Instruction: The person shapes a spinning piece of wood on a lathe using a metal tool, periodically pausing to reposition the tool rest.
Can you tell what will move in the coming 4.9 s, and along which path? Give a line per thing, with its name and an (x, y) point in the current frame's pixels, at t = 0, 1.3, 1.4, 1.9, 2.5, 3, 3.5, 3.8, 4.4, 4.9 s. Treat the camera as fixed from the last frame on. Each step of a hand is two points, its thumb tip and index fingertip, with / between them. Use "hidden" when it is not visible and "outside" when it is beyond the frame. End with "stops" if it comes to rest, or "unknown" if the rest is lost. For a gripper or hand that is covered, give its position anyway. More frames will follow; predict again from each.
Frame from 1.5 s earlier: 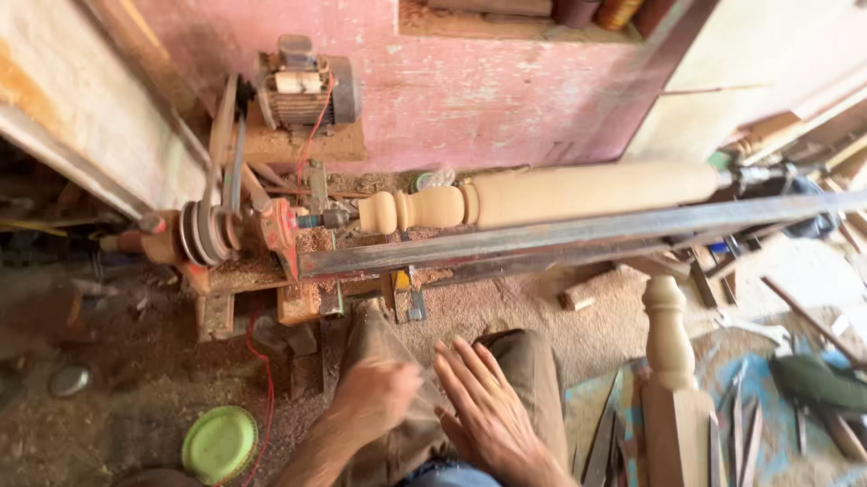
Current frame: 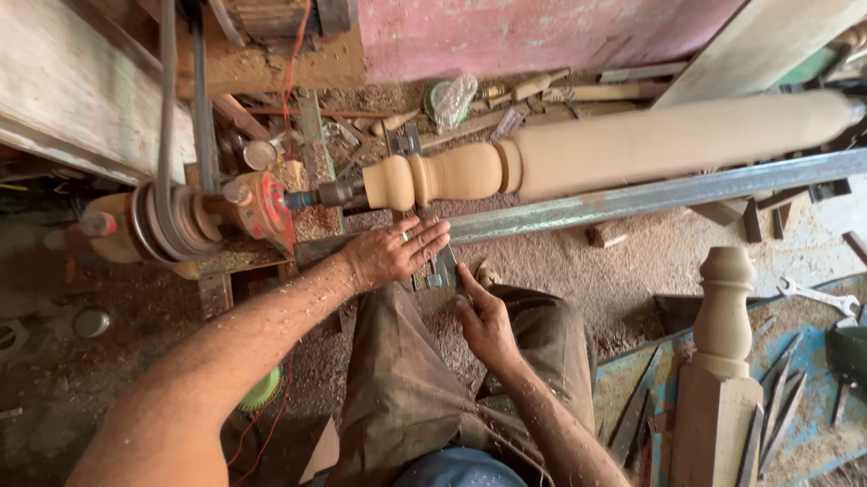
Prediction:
flat metal turning chisel: (450, 268) (444, 259) (444, 259) (443, 260) (438, 258) (433, 262) (458, 255) (462, 254) (445, 254) (460, 251)
left hand: (419, 251)/(446, 235) (414, 248)/(441, 228) (414, 249)/(440, 226) (412, 248)/(437, 224) (415, 248)/(439, 218) (408, 246)/(439, 225) (409, 239)/(447, 225) (413, 238)/(449, 222) (422, 242)/(455, 217) (422, 235)/(456, 214)
right hand: (458, 303)/(461, 265) (453, 292)/(460, 256) (456, 294)/(459, 258) (452, 287)/(456, 251) (442, 294)/(449, 262) (431, 297)/(444, 262) (474, 287)/(469, 255) (480, 285)/(476, 260) (440, 288)/(453, 251) (464, 286)/(472, 251)

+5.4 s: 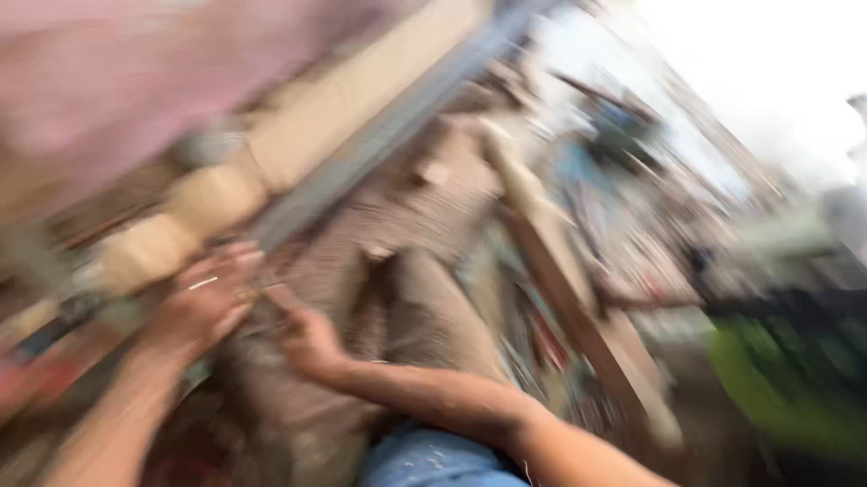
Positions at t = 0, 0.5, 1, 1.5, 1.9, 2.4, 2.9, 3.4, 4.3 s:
flat metal turning chisel: (268, 281) (305, 294) (309, 286) (326, 278) (321, 276) (301, 290) (320, 278) (307, 290) (314, 285)
left hand: (247, 306)/(253, 261) (270, 297)/(293, 248) (276, 281)/(295, 251) (291, 274)/(316, 248) (278, 279)/(295, 252) stops
right hand: (287, 339)/(274, 327) (315, 328)/(312, 284) (333, 313)/(320, 281) (336, 312)/(338, 276) (345, 300)/(329, 271) (305, 323)/(311, 285) (333, 310)/(325, 275) (312, 328)/(318, 285) (327, 319)/(323, 282)

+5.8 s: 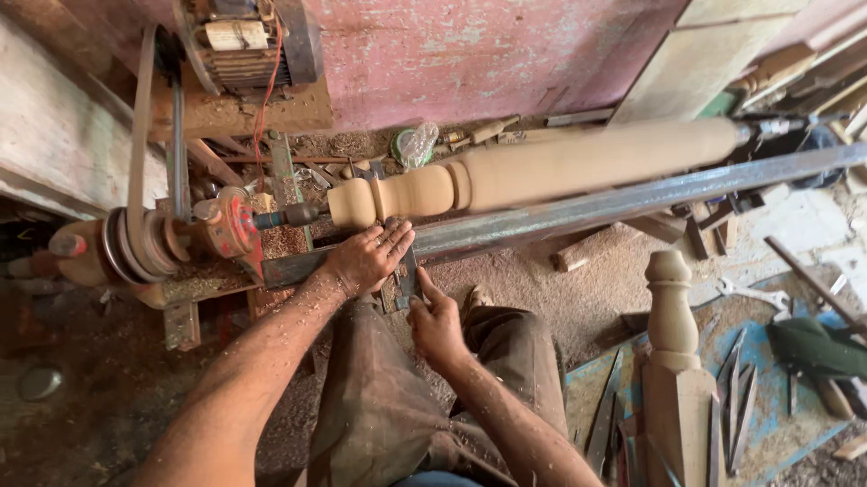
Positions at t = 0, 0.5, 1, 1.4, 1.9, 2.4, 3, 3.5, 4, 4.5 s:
flat metal turning chisel: (410, 273) (411, 273) (425, 262) (422, 264) (399, 272) (393, 270) (393, 270) (398, 272) (407, 268) (407, 275)
left hand: (393, 251)/(408, 229) (395, 253)/(406, 233) (397, 257)/(403, 236) (394, 253)/(398, 233) (382, 250)/(395, 227) (381, 251)/(397, 227) (375, 257)/(399, 226) (385, 250)/(406, 227) stops
right hand: (411, 303)/(420, 270) (416, 307)/(419, 275) (442, 289)/(431, 255) (439, 291)/(429, 259) (399, 301)/(407, 270) (390, 303)/(404, 272) (388, 305)/(402, 274) (395, 307)/(410, 275) (407, 298)/(414, 266) (402, 303)/(421, 268)

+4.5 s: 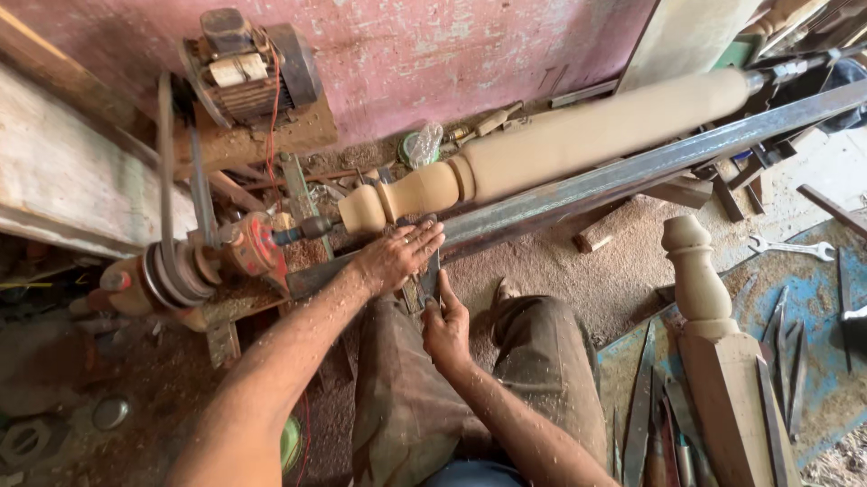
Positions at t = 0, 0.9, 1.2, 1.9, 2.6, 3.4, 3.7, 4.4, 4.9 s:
flat metal turning chisel: (431, 276) (451, 268) (456, 263) (439, 271) (461, 261) (454, 266) (459, 264) (439, 271) (460, 256)
left hand: (407, 256)/(440, 240) (419, 250)/(440, 234) (421, 252)/(437, 234) (416, 251)/(443, 234) (428, 250)/(445, 232) stops
right hand: (429, 303)/(443, 268) (459, 298)/(461, 266) (470, 291)/(466, 259) (436, 301)/(450, 270) (475, 293)/(472, 259) (461, 301)/(464, 266) (471, 295)/(469, 259) (434, 299)/(451, 266) (477, 285)/(468, 247)

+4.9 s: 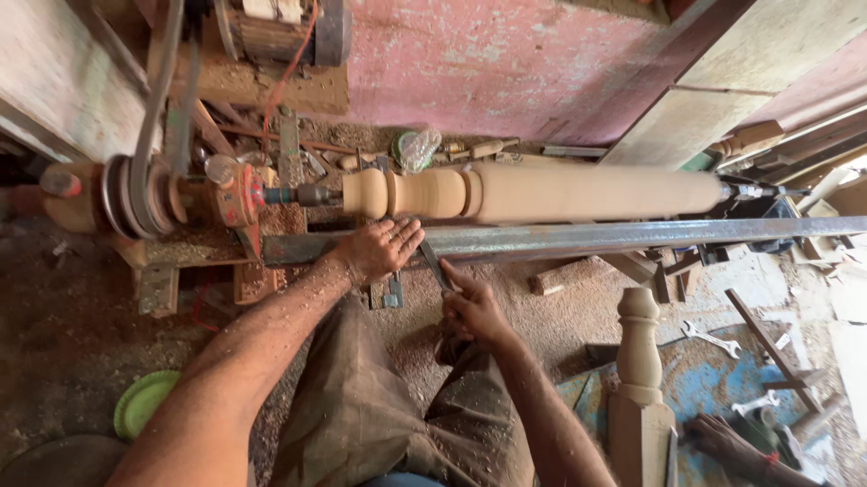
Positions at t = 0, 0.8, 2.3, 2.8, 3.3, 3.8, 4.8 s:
flat metal turning chisel: (435, 265) (416, 270) (428, 269) (396, 276) (409, 275) (426, 269) (367, 278)
left hand: (411, 251)/(419, 231) (394, 250)/(417, 232) (393, 264)/(416, 235) (389, 269)/(415, 236) (389, 265)/(416, 238) (393, 253)/(411, 236) (334, 261)/(369, 248)
right hand: (446, 297)/(445, 258) (415, 302)/(424, 271) (435, 296)/(434, 262) (386, 299)/(406, 271) (403, 305)/(419, 274) (433, 299)/(432, 265) (361, 314)/(376, 281)

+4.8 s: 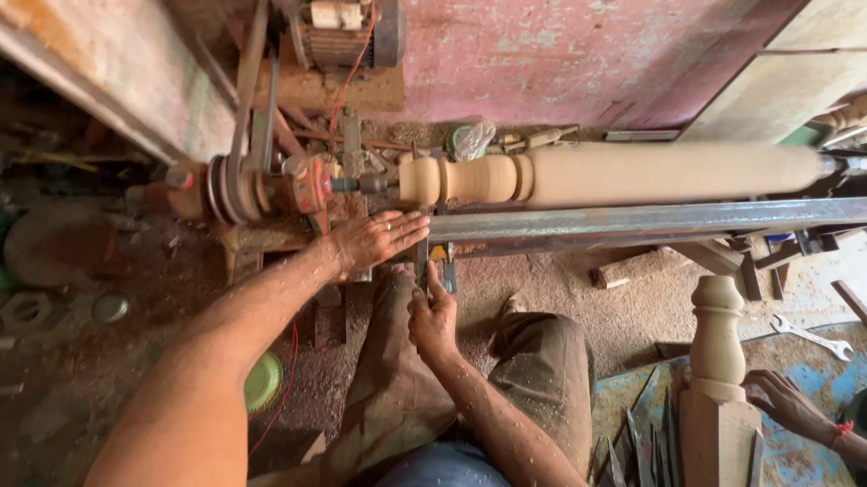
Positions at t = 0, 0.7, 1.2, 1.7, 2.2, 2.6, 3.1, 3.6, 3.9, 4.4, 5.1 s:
flat metal turning chisel: (423, 261) (427, 259) (423, 265) (425, 261) (430, 260) (435, 255) (437, 254) (409, 260) (397, 260) (408, 260) (405, 259)
left hand: (393, 245)/(425, 232) (399, 255)/(424, 227) (400, 248)/(427, 232) (399, 249)/(428, 225) (400, 256)/(424, 224) (398, 240)/(422, 220) (401, 260)/(419, 219) (397, 260)/(415, 218) (390, 250)/(413, 219) (393, 260)/(416, 220) (390, 258)/(416, 218)
right hand: (416, 294)/(432, 265) (434, 292)/(440, 263) (419, 300)/(434, 268) (420, 293)/(433, 262) (433, 292)/(441, 262) (441, 288)/(444, 255) (444, 283)/(442, 252) (400, 286)/(416, 258) (382, 283)/(407, 254) (400, 297)/(418, 267) (394, 293)/(414, 265)

